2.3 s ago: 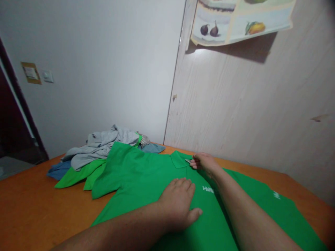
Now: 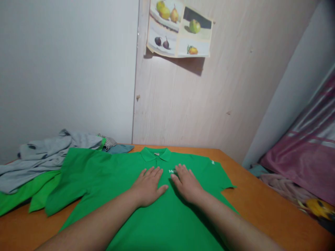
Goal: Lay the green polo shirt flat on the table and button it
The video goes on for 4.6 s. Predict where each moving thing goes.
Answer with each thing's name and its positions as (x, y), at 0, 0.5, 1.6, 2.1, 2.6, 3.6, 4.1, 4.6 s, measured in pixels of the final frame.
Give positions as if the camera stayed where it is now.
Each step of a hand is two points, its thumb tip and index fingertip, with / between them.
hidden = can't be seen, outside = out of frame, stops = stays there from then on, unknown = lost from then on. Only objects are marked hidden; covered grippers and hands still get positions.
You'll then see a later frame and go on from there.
green polo shirt: (156, 202) (156, 202) (161, 218) (159, 225) (161, 228) (160, 231) (160, 230) (158, 239)
right hand: (173, 176)/(177, 168) (195, 182)/(200, 175) (178, 193)/(184, 179) (177, 192)/(184, 178) (178, 192)/(184, 178) (178, 192)/(184, 178) (178, 192)/(184, 178) (155, 245)/(160, 205)

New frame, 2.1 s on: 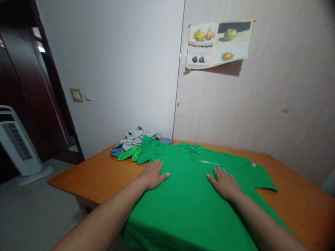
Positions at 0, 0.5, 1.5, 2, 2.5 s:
left hand: (170, 175)/(163, 163) (173, 175)/(165, 165) (176, 184)/(170, 172) (171, 193)/(167, 175) (171, 192)/(166, 174)
right hand: (208, 177)/(215, 170) (208, 176)/(216, 170) (208, 177)/(215, 170) (208, 176)/(215, 169) (188, 190)/(192, 177)

